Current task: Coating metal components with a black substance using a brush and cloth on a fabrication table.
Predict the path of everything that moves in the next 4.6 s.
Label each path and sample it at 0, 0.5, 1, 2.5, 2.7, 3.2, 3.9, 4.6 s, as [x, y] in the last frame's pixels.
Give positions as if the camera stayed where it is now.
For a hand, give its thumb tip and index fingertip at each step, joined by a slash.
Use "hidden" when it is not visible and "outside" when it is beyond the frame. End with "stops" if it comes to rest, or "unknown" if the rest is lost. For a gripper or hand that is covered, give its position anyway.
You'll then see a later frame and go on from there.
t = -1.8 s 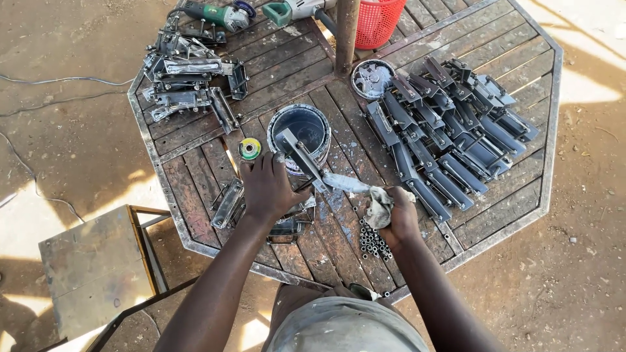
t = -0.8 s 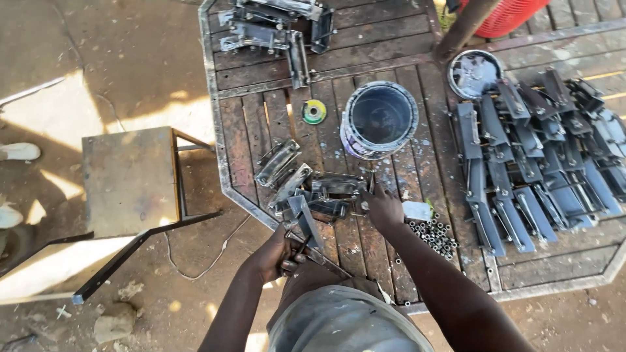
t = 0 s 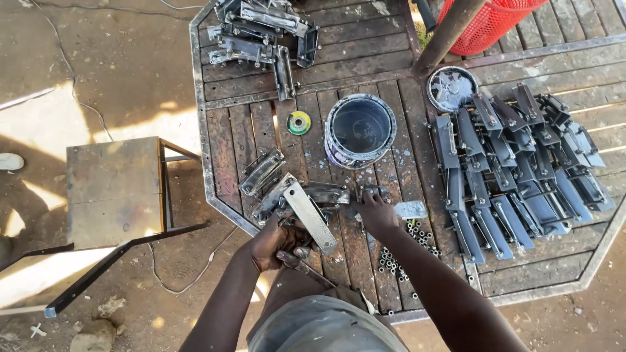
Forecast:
flat paintbrush: [407, 210] [413, 208] [410, 251] [376, 267] [377, 263] [395, 256] [418, 246] outside
stained cloth rag: hidden hidden [401, 200] [373, 221] [372, 216] [373, 215] [434, 227] hidden
metal channel bracket: [308, 216] [309, 218] [326, 210] [349, 219] [349, 218] [354, 217] [407, 203] [619, 96]
left hand: [292, 203]/[311, 242] [301, 208]/[311, 242] [312, 203]/[328, 240] [332, 197]/[341, 239] [336, 197]/[344, 240] [345, 203]/[348, 243] [396, 187]/[394, 237] [372, 201]/[377, 213]
right hand: [365, 212]/[354, 209] [369, 212]/[366, 210] [379, 204]/[385, 205] [359, 226]/[361, 225] [362, 222]/[364, 218] [353, 218]/[369, 210] [402, 238]/[412, 220] [604, 100]/[622, 123]

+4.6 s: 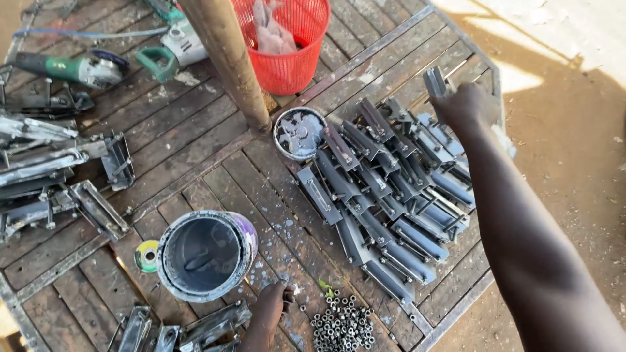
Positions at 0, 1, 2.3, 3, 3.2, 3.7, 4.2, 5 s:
flat paintbrush: [502, 143] [289, 343] hidden hidden hidden outside outside outside
stained cloth rag: hidden [306, 312] outside outside outside outside outside outside
metal channel bracket: [166, 339] [173, 324] outside outside [191, 336] [236, 350] outside [285, 330]
left hand: [282, 281]/[294, 291] outside outside outside outside outside outside outside/[285, 343]
right hand: [428, 93]/[453, 111] [296, 297]/[294, 304] outside outside outside outside outside outside

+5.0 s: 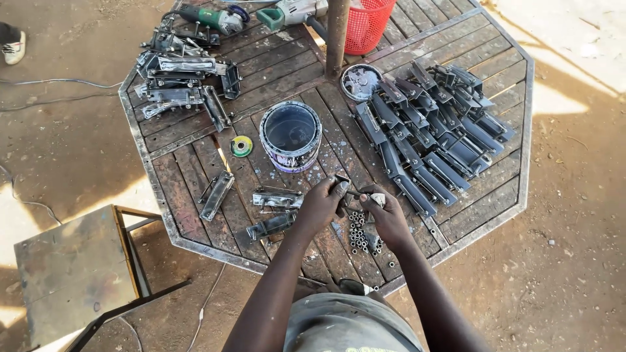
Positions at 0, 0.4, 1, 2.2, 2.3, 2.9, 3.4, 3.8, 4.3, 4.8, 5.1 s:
flat paintbrush: [372, 233] [374, 233] [381, 233] [382, 237] [385, 237] [394, 244] [392, 220] [390, 202] [383, 190] hidden hidden
stained cloth rag: [377, 199] [378, 197] [390, 199] [390, 206] [395, 208] [401, 213] [364, 208] [345, 197] [335, 190] [350, 197] [336, 204]
metal channel bracket: [341, 193] [340, 193] [353, 188] [352, 199] [356, 201] [366, 200] [324, 200] [316, 192] [318, 190] [336, 182] [329, 188]
left hand: [338, 187]/[344, 187] [335, 182]/[342, 191] [349, 181]/[353, 184] [341, 195]/[348, 209] [335, 198]/[342, 210] [373, 209]/[367, 203] [301, 188]/[309, 194] [310, 218]/[310, 220] [327, 210]/[325, 204] [329, 196]/[326, 199] [323, 205]/[322, 207]
right hand: [361, 197]/[357, 199] [360, 193]/[357, 195] [375, 195]/[371, 199] [375, 203]/[371, 205] [381, 205]/[377, 206] [386, 210]/[383, 209] [355, 218]/[352, 206] [343, 204]/[336, 191] [337, 197]/[328, 180] [336, 198]/[339, 199] [325, 210]/[330, 210]

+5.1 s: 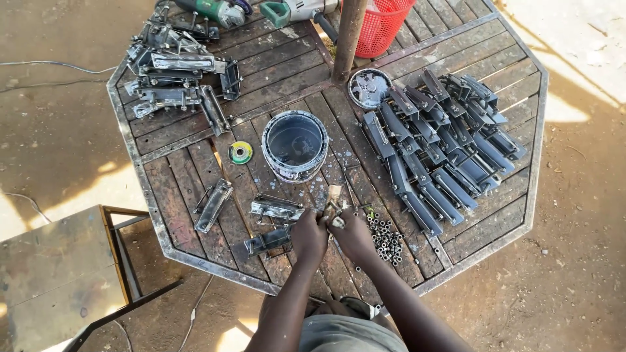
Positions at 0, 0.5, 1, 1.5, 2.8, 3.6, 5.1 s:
flat paintbrush: hidden hidden [361, 263] [356, 259] [303, 144] [312, 127] [295, 140]
stained cloth rag: [338, 222] [345, 219] [349, 213] [363, 215] [294, 131] [348, 121] [330, 114]
metal channel bracket: [332, 202] [298, 222] [321, 238] [322, 216] [242, 174] [255, 171] [276, 159]
long thin bolt: hidden [350, 194] [345, 182] stops
left hand: [323, 219]/[323, 221] [293, 224]/[295, 225] [315, 231]/[322, 230] [314, 239]/[315, 231] [235, 196]/[236, 194] [246, 199]/[251, 195] [258, 163]/[270, 172]
right hand: [327, 228]/[332, 228] [330, 225]/[342, 218] [327, 213]/[334, 209] [344, 204]/[351, 206] [296, 135]/[291, 127] [335, 117]/[336, 122] [312, 112]/[310, 115]

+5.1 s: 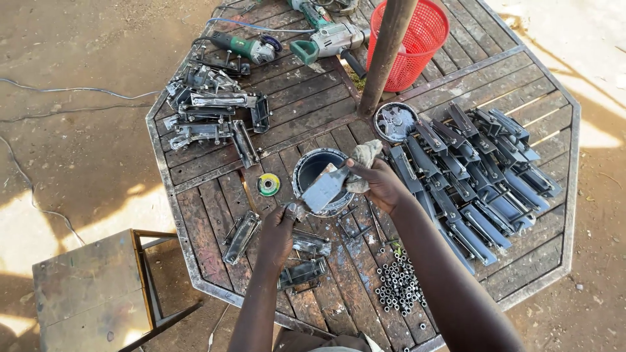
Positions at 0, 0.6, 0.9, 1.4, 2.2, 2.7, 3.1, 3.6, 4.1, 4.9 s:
flat paintbrush: [329, 186] [346, 167] [352, 157] [361, 152] [360, 153] [327, 193] [329, 204] [338, 186] [367, 158] [369, 179]
stained cloth rag: [364, 161] [384, 148] [389, 141] [398, 140] [398, 141] [364, 166] [366, 171] [379, 160] [412, 146] [417, 167]
metal channel bracket: [306, 198] [313, 195] [314, 191] [310, 190] [302, 196] [309, 183] [315, 181] [322, 181] [325, 187] [330, 194]
left hand: [290, 203]/[300, 211] [289, 204]/[302, 206] [281, 206]/[293, 205] [278, 210]/[288, 215] [276, 214]/[287, 214] [289, 213]/[286, 213] [294, 213]/[291, 215] [301, 214]/[295, 214] [301, 207]/[306, 213] [305, 219]/[302, 230]
right hand: [347, 160]/[343, 161] [368, 146]/[367, 145] [373, 138]/[373, 141] [388, 137]/[386, 143] [383, 136]/[383, 141] [349, 172]/[347, 170] [351, 180]/[352, 174] [364, 164]/[366, 161] [399, 146]/[395, 143] [393, 171]/[390, 165]

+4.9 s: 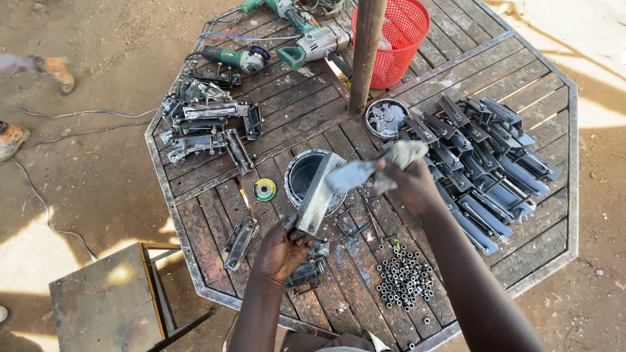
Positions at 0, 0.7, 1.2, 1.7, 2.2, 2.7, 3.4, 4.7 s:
flat paintbrush: [354, 175] [330, 226] [332, 210] [347, 188] [350, 207] [348, 196] [383, 155] [348, 205]
stained cloth rag: [399, 159] [380, 230] [386, 234] [399, 164] [386, 170] [388, 161] [422, 137] [399, 179]
metal channel bracket: [319, 194] [295, 173] [297, 171] [327, 183] [334, 192] [336, 193] [334, 204] [326, 198]
left hand: [295, 219]/[294, 231] [283, 203]/[287, 207] [285, 201]/[289, 203] [300, 207]/[310, 212] [309, 216]/[309, 212] [311, 215]/[314, 221] [308, 224]/[312, 233] [300, 226]/[307, 223]
right hand: [377, 165]/[373, 159] [345, 237]/[344, 222] [349, 227]/[351, 216] [368, 176]/[369, 165] [363, 189]/[361, 180] [362, 175]/[363, 173] [402, 143]/[403, 136] [380, 190]/[381, 186]

